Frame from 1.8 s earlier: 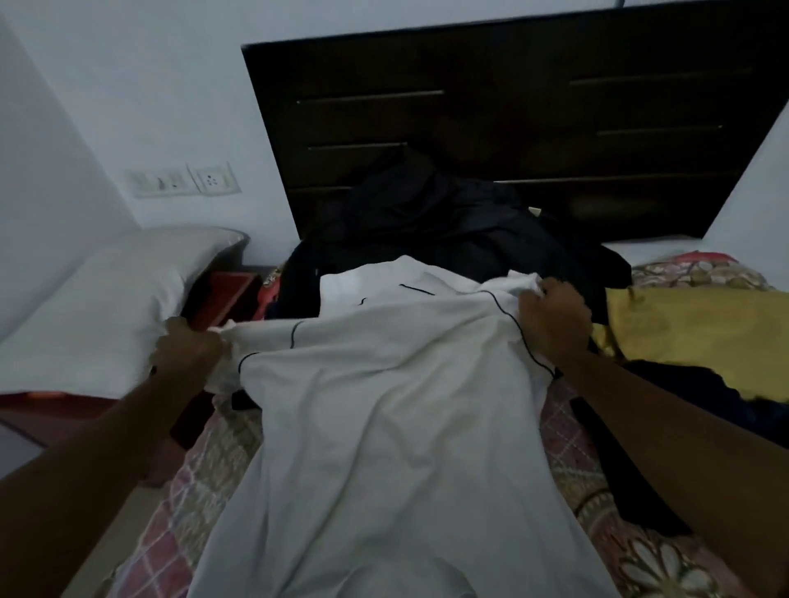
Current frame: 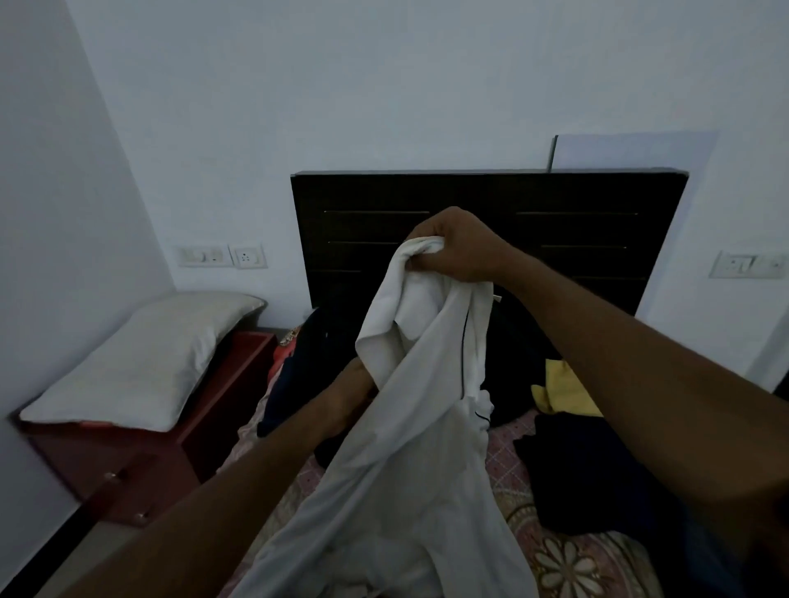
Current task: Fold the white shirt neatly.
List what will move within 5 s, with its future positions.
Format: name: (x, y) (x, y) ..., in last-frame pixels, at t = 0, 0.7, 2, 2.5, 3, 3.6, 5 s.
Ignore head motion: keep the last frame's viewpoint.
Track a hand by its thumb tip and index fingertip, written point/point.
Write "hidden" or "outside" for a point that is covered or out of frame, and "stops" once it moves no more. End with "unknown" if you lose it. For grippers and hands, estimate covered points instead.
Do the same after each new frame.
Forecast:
white polo shirt with black piping: (413, 432) (400, 415) (357, 368) (352, 342) (375, 446) (382, 437) (402, 417)
left hand: (378, 378)/(387, 375) (315, 275)/(303, 302) (53, 186)/(66, 179) (45, 53)/(52, 78) (283, 315)/(296, 324) (347, 332)/(341, 334) (476, 355)/(471, 333)
right hand: (411, 261)/(402, 257) (478, 332)/(488, 299) (588, 182)/(542, 181) (586, 113)/(587, 82) (455, 332)/(476, 317) (424, 323)/(429, 327) (526, 335)/(522, 330)

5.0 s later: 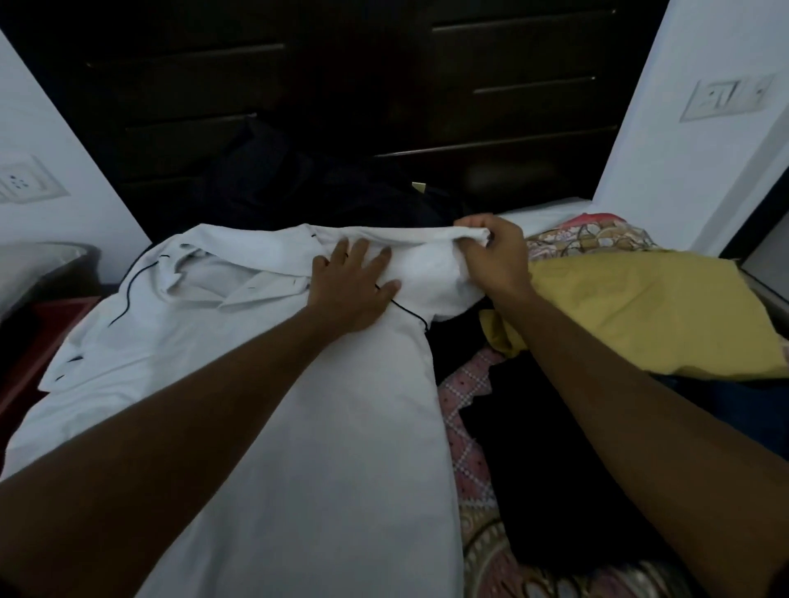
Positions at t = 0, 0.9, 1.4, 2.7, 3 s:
white polo shirt with black piping: (290, 401) (236, 448) (240, 429) (245, 420) (216, 420)
left hand: (393, 282)/(383, 248) (34, 397)/(31, 395) (53, 360)/(69, 364) outside/(2, 300) (110, 265)/(113, 274)
right hand: (464, 237)/(457, 230) (197, 304)/(185, 299) (130, 365)/(122, 335) (119, 373)/(121, 321) (151, 265)/(111, 277)

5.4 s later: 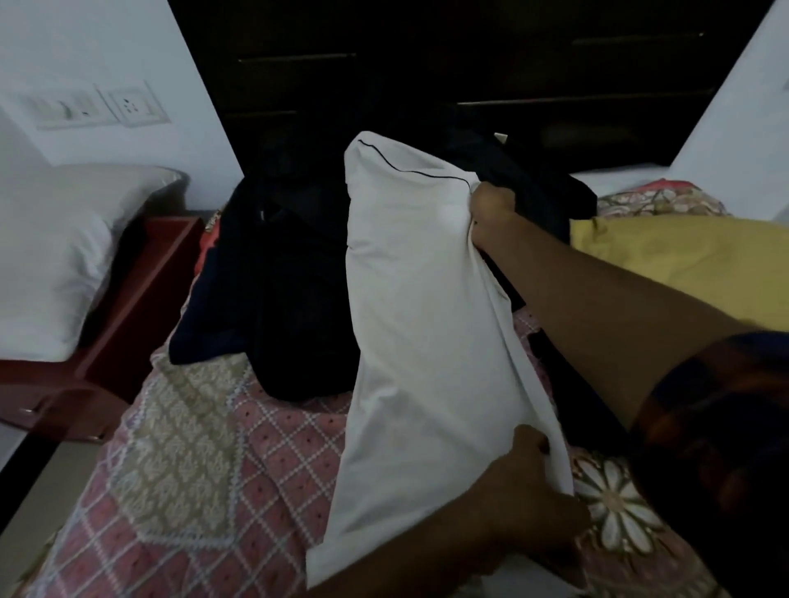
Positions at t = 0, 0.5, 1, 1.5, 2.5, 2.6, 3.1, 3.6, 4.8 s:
white polo shirt with black piping: (425, 351) (440, 374) (447, 400) (449, 402) (449, 387) (453, 381) (464, 396) outside (440, 404)
left hand: (591, 509)/(552, 457) (499, 577)/(450, 515) (418, 519)/(392, 505) (340, 572)/(371, 556) (363, 559)/(397, 530) (369, 557)/(389, 539) (404, 573)/(424, 545) outside (425, 548)/(444, 442)

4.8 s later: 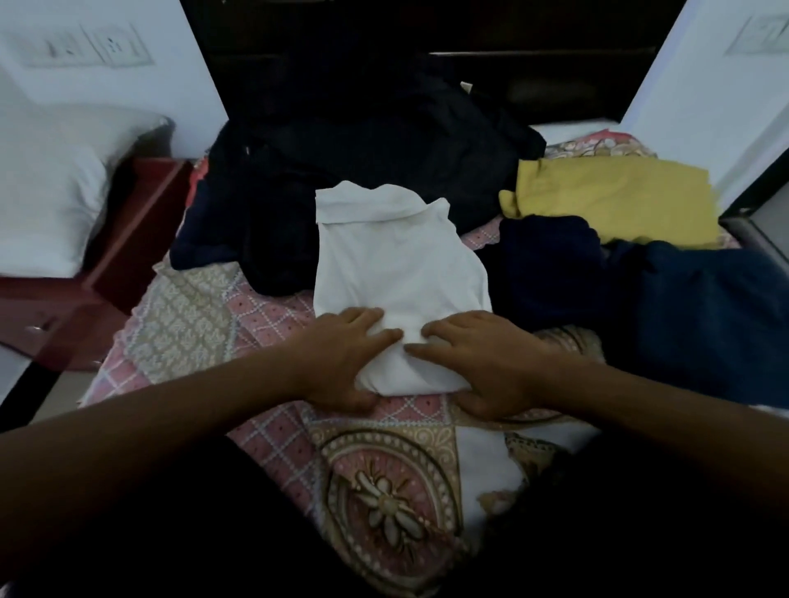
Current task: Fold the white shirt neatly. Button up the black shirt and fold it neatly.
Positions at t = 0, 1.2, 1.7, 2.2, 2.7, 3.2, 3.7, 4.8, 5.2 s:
white polo shirt with black piping: (394, 290) (396, 292) (400, 289) (411, 280) (591, 143) (574, 248) (549, 252) (556, 254) (556, 254)
black shirt: (376, 154) (376, 154) (376, 154) (376, 154) (376, 154) (376, 154) (376, 154) (376, 154) (341, 140)
left hand: (380, 392)/(398, 322) (336, 255)/(343, 234) (396, 356)/(397, 279) (373, 311)/(404, 271) (532, 126)/(566, 91) (521, 308)/(527, 269) (551, 251)/(532, 210) (341, 236)/(338, 203) (315, 191)/(306, 168)
right hand: (451, 396)/(417, 342) (448, 257)/(436, 242) (414, 351)/(405, 274) (447, 309)/(431, 271) (668, 132)/(632, 89) (605, 309)/(586, 255) (548, 267)/(566, 222) (380, 242)/(385, 202) (334, 183)/(336, 184)

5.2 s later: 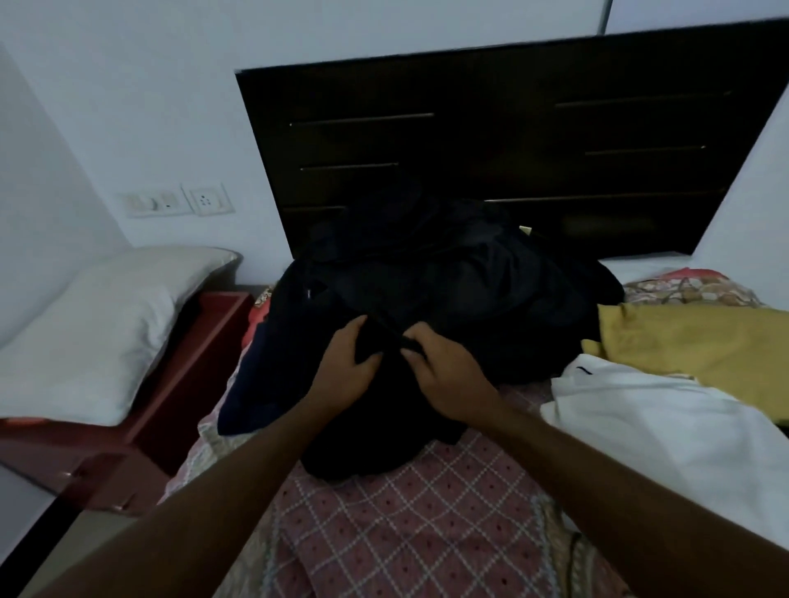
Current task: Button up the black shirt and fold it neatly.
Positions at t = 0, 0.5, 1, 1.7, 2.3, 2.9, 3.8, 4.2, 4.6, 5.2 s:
black shirt: (419, 314) (409, 344) (456, 427) (420, 524) (419, 566) (437, 559) outside hidden hidden (19, 453)
left hand: (379, 348)/(369, 321) (302, 386)/(329, 369) outside (317, 390)/(316, 395) (306, 349)/(333, 351) (401, 488)/(398, 449) (7, 249)/(62, 235) outside unknown
right hand: (404, 348)/(405, 346) (307, 467)/(319, 486) (395, 415)/(438, 380) (294, 495)/(307, 503) (388, 341)/(377, 373) (439, 289)/(415, 314) (301, 285)/(257, 268) (30, 334)/(68, 90) outside (471, 34)/(452, 63)

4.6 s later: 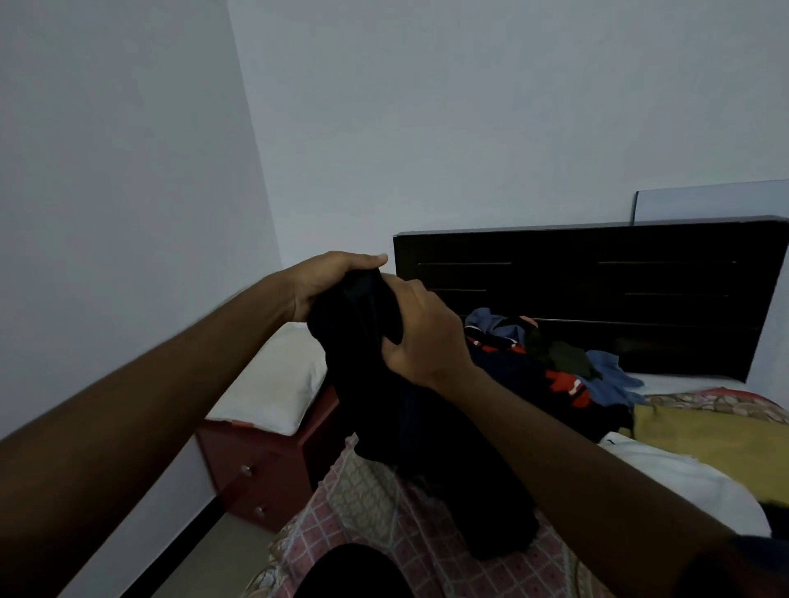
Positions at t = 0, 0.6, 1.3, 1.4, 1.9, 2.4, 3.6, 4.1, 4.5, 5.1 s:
black shirt: (425, 419) (418, 364) (385, 411) (385, 412) (384, 426) (417, 477) (381, 358) (413, 435) (415, 460) (440, 408)
left hand: (389, 264)/(386, 294) (327, 276)/(322, 291) (359, 281)/(338, 299) (345, 281)/(329, 299) (328, 316)/(321, 336) (370, 469)/(364, 467) (315, 275)/(324, 288) (354, 342)/(349, 359) (431, 349)/(440, 355) (415, 314)/(438, 284)
right hand: (380, 330)/(387, 274) (514, 275)/(507, 283) (397, 343)/(388, 340) (390, 353)/(392, 351) (434, 376)/(429, 385) (487, 442)/(484, 436) (454, 248)/(455, 259) (499, 340)/(507, 344) (408, 337)/(411, 371) (429, 258)/(424, 264)

